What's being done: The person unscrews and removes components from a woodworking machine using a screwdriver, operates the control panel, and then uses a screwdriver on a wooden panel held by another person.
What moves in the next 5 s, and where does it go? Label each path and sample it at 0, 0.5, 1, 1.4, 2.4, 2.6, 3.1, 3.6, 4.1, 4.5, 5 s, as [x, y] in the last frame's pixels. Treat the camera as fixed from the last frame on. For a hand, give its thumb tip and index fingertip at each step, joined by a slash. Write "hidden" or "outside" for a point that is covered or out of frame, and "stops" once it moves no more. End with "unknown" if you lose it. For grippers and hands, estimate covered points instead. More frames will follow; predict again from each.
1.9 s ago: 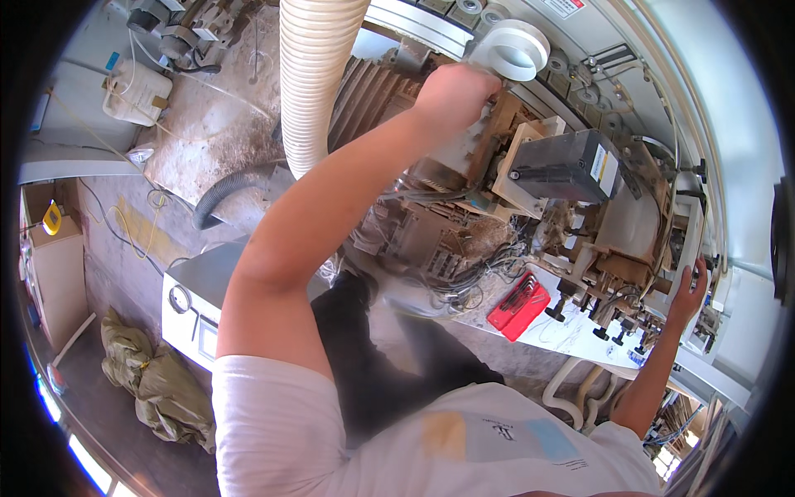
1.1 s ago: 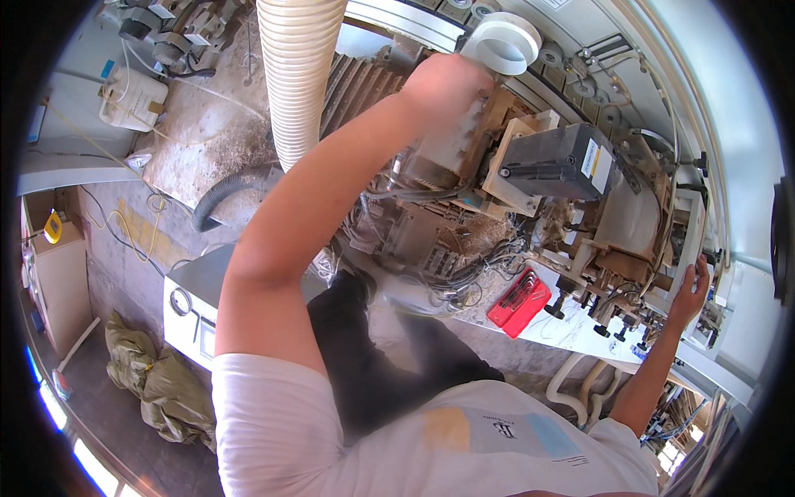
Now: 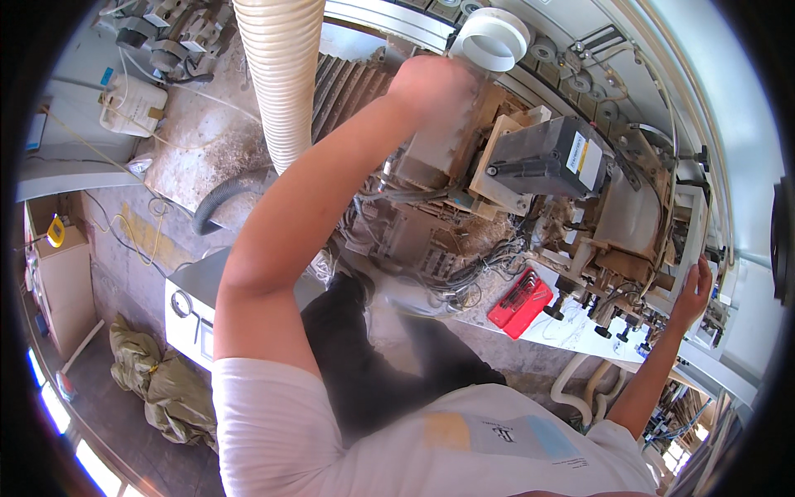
black L-shaped hex key: [197, 328] [197, 328] [197, 328] [197, 328] [197, 328] [197, 328] [197, 328] [194, 323] [353, 123] [432, 79] [432, 72]
left hand: [464, 94]/[459, 91] [462, 95]/[457, 93] [462, 92]/[458, 92] [461, 95]/[456, 91] [461, 97]/[463, 90] [438, 110]/[433, 103] [212, 328]/[208, 320] [195, 325]/[194, 321] [364, 151]/[364, 148] [410, 59]/[409, 56] [409, 55]/[411, 52]
right hand: [697, 266]/[701, 257] [697, 267]/[701, 258] [696, 266]/[701, 257] [698, 267]/[702, 257] [699, 262]/[703, 254] [699, 259]/[704, 249] [705, 239]/[707, 231] [706, 258]/[708, 249] [698, 266]/[701, 257] stops

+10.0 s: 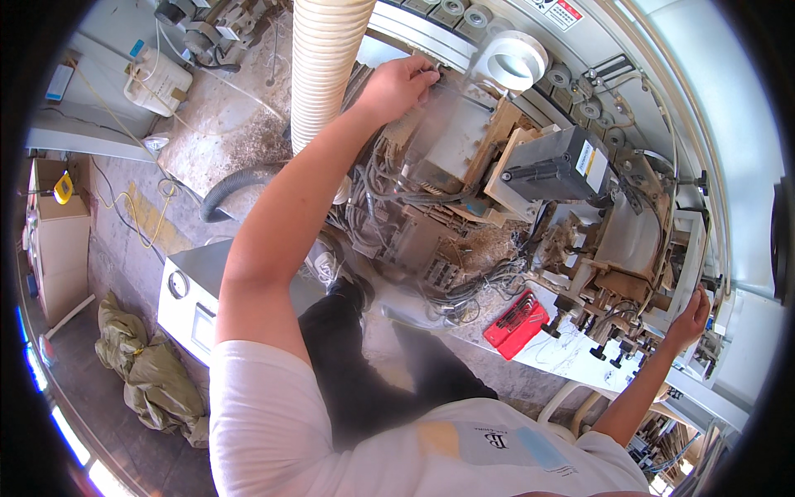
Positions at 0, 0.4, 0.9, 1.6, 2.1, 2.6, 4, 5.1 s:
black L-shaped hex key: [460, 92] [464, 95] [461, 91] [463, 85] [460, 87] [462, 86] [453, 88] [459, 71]
left hand: [434, 78]/[433, 78] [453, 75]/[446, 85] [435, 51]/[450, 68] [436, 68]/[448, 65] [429, 74]/[434, 70] [437, 70]/[439, 66] [430, 87]/[432, 83] [444, 82]/[444, 77]

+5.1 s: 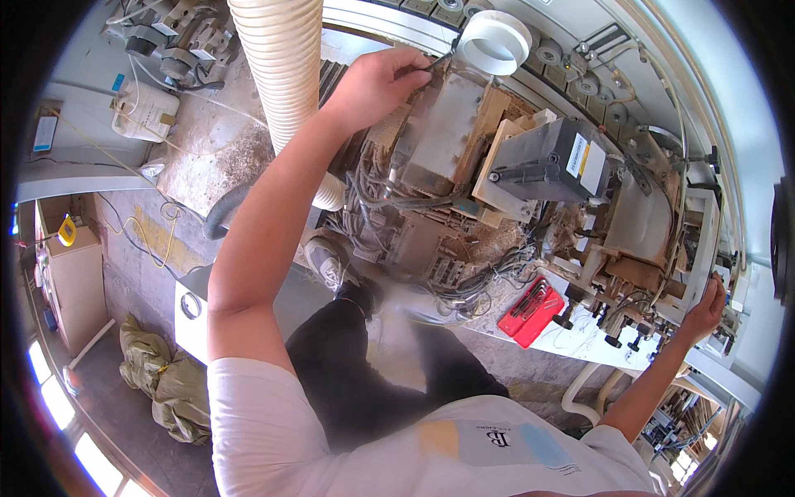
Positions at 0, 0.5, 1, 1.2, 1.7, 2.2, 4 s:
black L-shaped hex key: [437, 62] [470, 64] [474, 65] [471, 66] [451, 61] hidden hidden
left hand: [423, 76]/[423, 71] [461, 79]/[460, 69] [466, 76]/[465, 68] [460, 81]/[459, 72] [464, 91]/[465, 78] [485, 72]/[473, 81] [396, 148]/[399, 134]

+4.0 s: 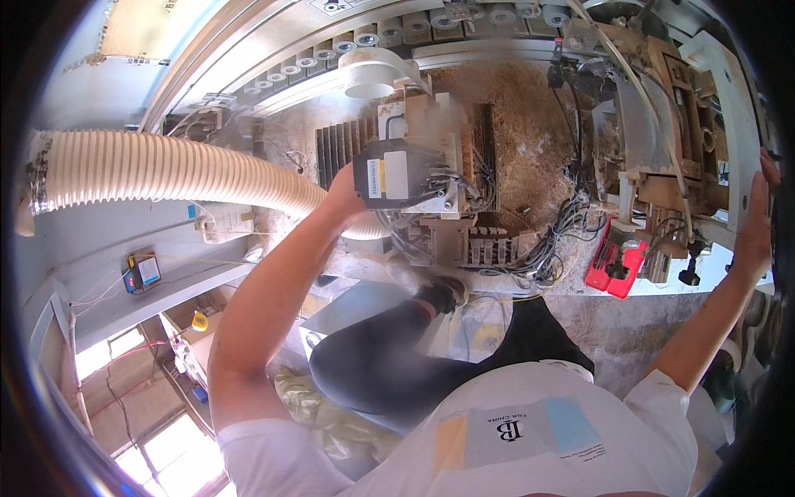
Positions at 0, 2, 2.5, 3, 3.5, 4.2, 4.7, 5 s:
black L-shaped hex key: hidden [553, 311] [602, 261] hidden hidden hidden hidden hidden
left hand: [384, 180]/[384, 165] [539, 336]/[527, 337] [533, 335]/[525, 324] [529, 340]/[524, 332] [530, 341]/[525, 334] [534, 337]/[529, 330] [534, 341]/[530, 334] [536, 344]/[530, 334]

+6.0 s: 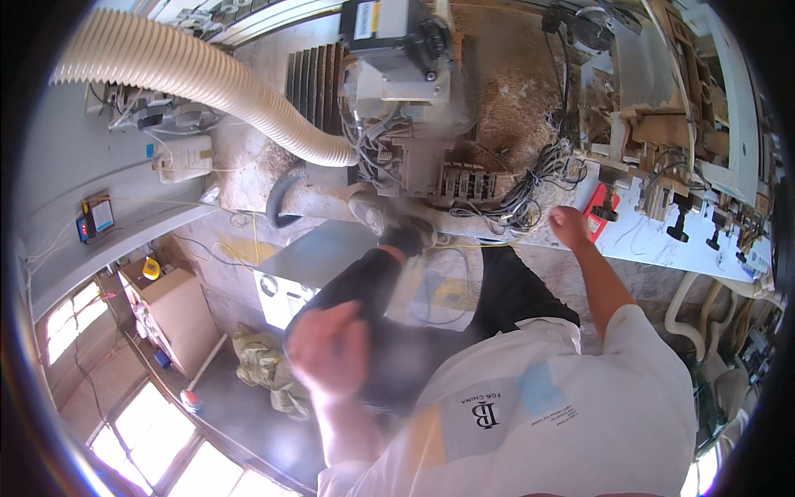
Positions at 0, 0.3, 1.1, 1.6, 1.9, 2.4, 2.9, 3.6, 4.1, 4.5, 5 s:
yellow-handled screwdriver: hidden hidden [339, 328] [339, 328] [339, 328] [339, 328] [339, 328] [343, 326] [315, 319] [323, 238] [369, 201]
thin brown scrap strip: [478, 157] [460, 155] [206, 352] [234, 286] hidden hidden hidden hidden hidden hidden hidden
left hand: [355, 320]/[353, 310] [283, 364]/[287, 360] [367, 231]/[367, 220] [348, 215]/[359, 218] [222, 209]/[229, 205] [350, 253]/[361, 258] [328, 325]/[325, 323] [350, 332]/[343, 326] [334, 323]/[325, 321] [331, 260]/[317, 249] [279, 289]/[277, 286]
right hand: [552, 215]/[554, 213] [508, 155]/[509, 153] [425, 219]/[425, 207] [407, 231]/[407, 219] [441, 234]/[440, 224] [458, 226]/[456, 221] [480, 210]/[478, 203] [471, 215]/[474, 207] [392, 235]/[388, 223] [333, 247]/[335, 246] [371, 215]/[366, 213]

